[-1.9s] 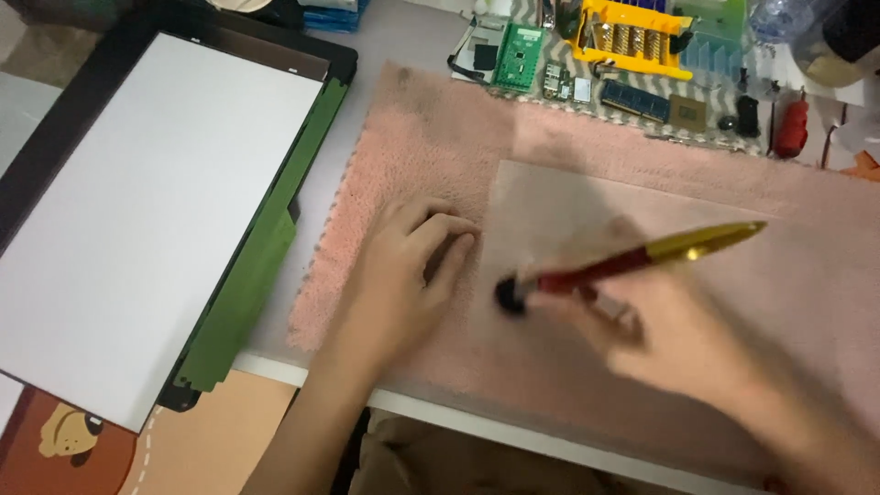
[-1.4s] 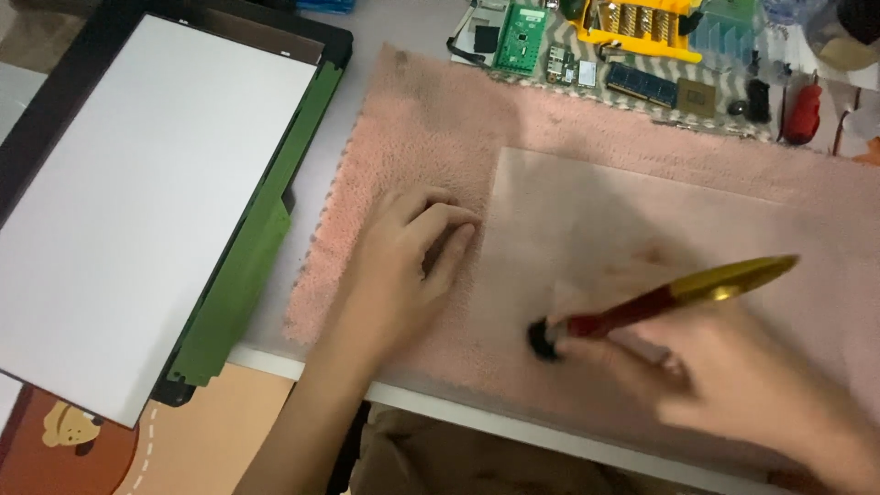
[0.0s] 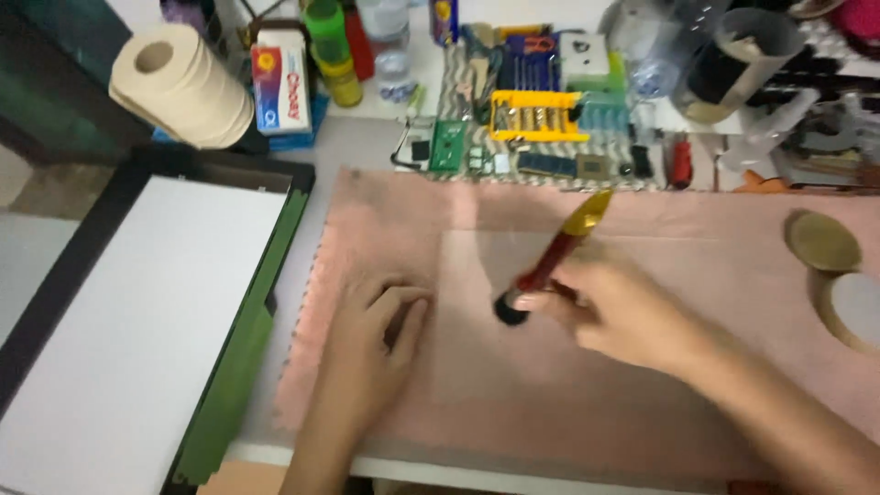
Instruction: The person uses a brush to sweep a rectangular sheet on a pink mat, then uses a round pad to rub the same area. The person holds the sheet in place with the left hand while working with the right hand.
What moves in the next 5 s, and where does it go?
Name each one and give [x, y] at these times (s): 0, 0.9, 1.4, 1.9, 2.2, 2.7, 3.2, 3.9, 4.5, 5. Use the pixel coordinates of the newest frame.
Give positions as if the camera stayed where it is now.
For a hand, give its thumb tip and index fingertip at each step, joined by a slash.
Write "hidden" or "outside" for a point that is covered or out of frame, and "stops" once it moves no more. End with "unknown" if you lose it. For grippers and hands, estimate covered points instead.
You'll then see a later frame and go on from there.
red and gold handled brush: [553, 257] [526, 230] [529, 180] [559, 201] [564, 205] [590, 204] [576, 250] [590, 267] [585, 285] [595, 324]
clear rectangular sheet: [605, 323] [610, 338] [595, 349] [583, 343] [596, 330] [597, 331] [596, 321] stops
left hand: [419, 303]/[432, 300] [414, 304]/[427, 296] [416, 305]/[426, 299] [421, 305]/[426, 300] [427, 308]/[432, 303] [435, 312]/[434, 305] stops
right hand: [527, 303]/[515, 295] [525, 285]/[509, 288] [506, 229]/[530, 243] [530, 245]/[516, 246] [524, 249]/[513, 249] [547, 257]/[556, 265] [533, 298]/[534, 311] [547, 327]/[553, 328] [551, 335]/[554, 335] [538, 371]/[555, 385]

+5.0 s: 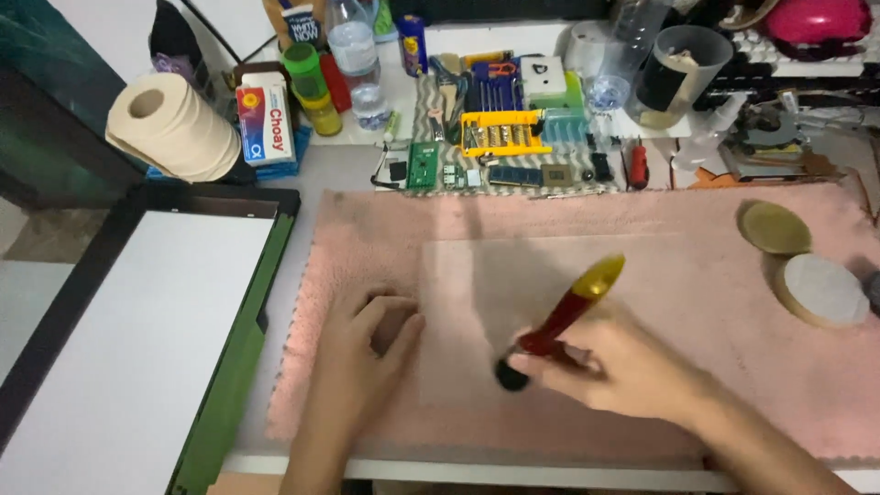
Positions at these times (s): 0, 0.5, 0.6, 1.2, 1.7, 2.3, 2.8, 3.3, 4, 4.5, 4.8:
red and gold handled brush: [562, 319] [574, 358] [585, 359] [593, 345] [600, 288] [599, 244] [590, 205] [588, 193] [622, 202] [615, 254] [626, 258]
clear rectangular sheet: [572, 319] [569, 318] [567, 317] [560, 317] [555, 315] [555, 315] [553, 313] [558, 316] [563, 319] stops
right hand: [513, 367]/[531, 380] [531, 369]/[516, 359] [539, 406]/[529, 397] [544, 393]/[540, 392] [551, 323]/[536, 312] [546, 284]/[546, 276] [546, 267]/[542, 260] [533, 250]/[530, 252] [578, 245]/[590, 254] [559, 302]/[563, 308] [565, 305]/[567, 309]

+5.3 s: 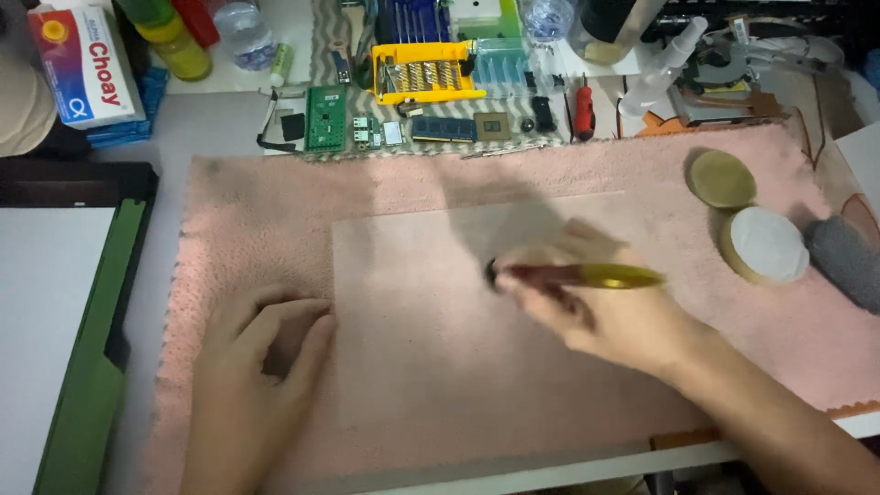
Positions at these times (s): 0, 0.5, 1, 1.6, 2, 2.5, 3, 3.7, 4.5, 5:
red and gold handled brush: [569, 275] [571, 301] [606, 348] [660, 327] [659, 286] [640, 250] [633, 156] [611, 144] [620, 192] [625, 218]
right hand: [513, 288]/[495, 268] [540, 334]/[526, 314] [543, 391]/[534, 383] [577, 363]/[557, 343] [587, 347]/[571, 343] [545, 282]/[534, 264] [564, 221]/[589, 236] [551, 184]/[557, 187] [573, 236]/[589, 244] [567, 274]/[553, 275]

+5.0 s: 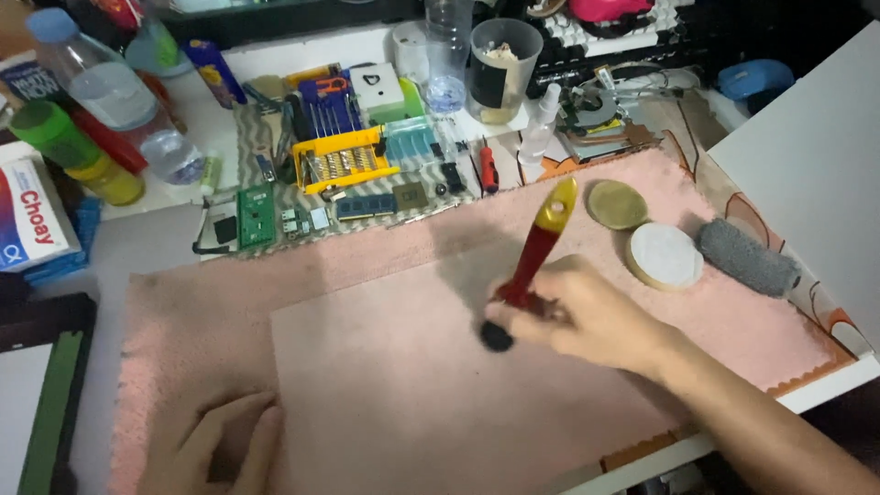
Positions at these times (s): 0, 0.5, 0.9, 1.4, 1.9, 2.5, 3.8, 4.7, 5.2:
red and gold handled brush: [531, 261] [552, 304] [563, 307] [573, 366] [616, 286] [588, 232] [565, 179] [609, 229] [605, 251]
clear rectangular sheet: [443, 367] [435, 368] [432, 361] [425, 357] [420, 351] [427, 356] [436, 361] [431, 362] [426, 368]
left hand: [276, 411]/[268, 403] [272, 415]/[269, 409] [267, 415]/[259, 403] [266, 414]/[253, 406] [258, 412]/[248, 400] [260, 419]/[254, 401] [271, 417]/[266, 408] stops
right hand: [491, 322]/[483, 323] [506, 337]/[488, 328] [529, 373]/[520, 363] [525, 408]/[515, 413] [557, 338]/[560, 338] [544, 298]/[540, 303] [521, 233]/[526, 246] [567, 272]/[559, 277] [550, 293]/[546, 294]

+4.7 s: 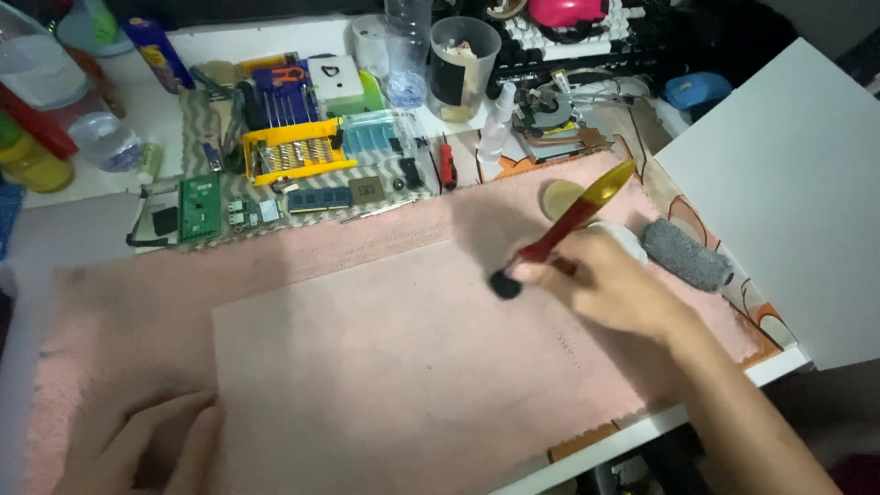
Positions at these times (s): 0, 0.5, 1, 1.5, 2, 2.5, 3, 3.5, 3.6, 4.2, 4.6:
red and gold handled brush: [561, 230] [556, 251] [620, 314] [660, 311] [301, 437] [648, 293] [222, 443] [619, 263] [545, 275] [510, 270] [479, 264]
clear rectangular sheet: [388, 363] [383, 368] [383, 365] [406, 346] [400, 361] [386, 359] [394, 352] [381, 355] [379, 356] [377, 355] [369, 360]
left hand: [212, 419]/[210, 407] [213, 419]/[207, 413] [206, 416]/[198, 407] [233, 409]/[232, 395] [210, 419]/[220, 407] [216, 413]/[225, 402] [215, 407]/[217, 388] [221, 408]/[221, 392] [218, 409]/[218, 392] [211, 416]/[218, 392] [210, 416]/[214, 403]
right hand: [521, 271]/[515, 276] [503, 292]/[500, 293] [577, 364]/[558, 356] [575, 349]/[561, 333] outside [592, 342]/[586, 327] [201, 492]/[246, 491] [568, 317]/[566, 302] [493, 337]/[501, 330] [488, 344]/[475, 323] [436, 328]/[442, 313]

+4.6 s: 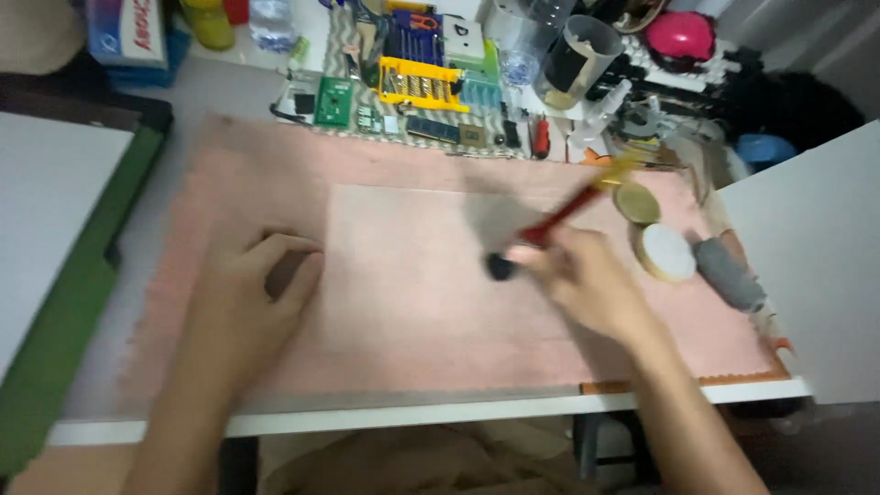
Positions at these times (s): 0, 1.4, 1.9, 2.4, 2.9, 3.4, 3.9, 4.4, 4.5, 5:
red and gold handled brush: [564, 214] [532, 185] [450, 153] [597, 155] [366, 128] [599, 156] [625, 176] [619, 169] stops
clear rectangular sheet: [450, 264] [453, 269] [461, 266] [456, 274] [467, 265] [454, 270] [464, 275] [477, 263] [485, 251] [483, 263]
left hand: [313, 262]/[315, 256] [310, 256]/[310, 244] [313, 261]/[310, 246] [313, 267]/[303, 242] [293, 271]/[301, 247] [304, 274]/[307, 246] [322, 267]/[326, 254] [338, 247]/[338, 211] [349, 206]/[348, 169] [326, 244]/[315, 201]
right hand: [512, 256]/[511, 251] [493, 218]/[493, 220] [415, 197]/[421, 198] [555, 186]/[557, 189] [341, 174]/[341, 164] [592, 170]/[584, 177] [645, 172]/[636, 165] [621, 215]/[626, 201] [618, 218]/[626, 203] [627, 197]/[634, 179]

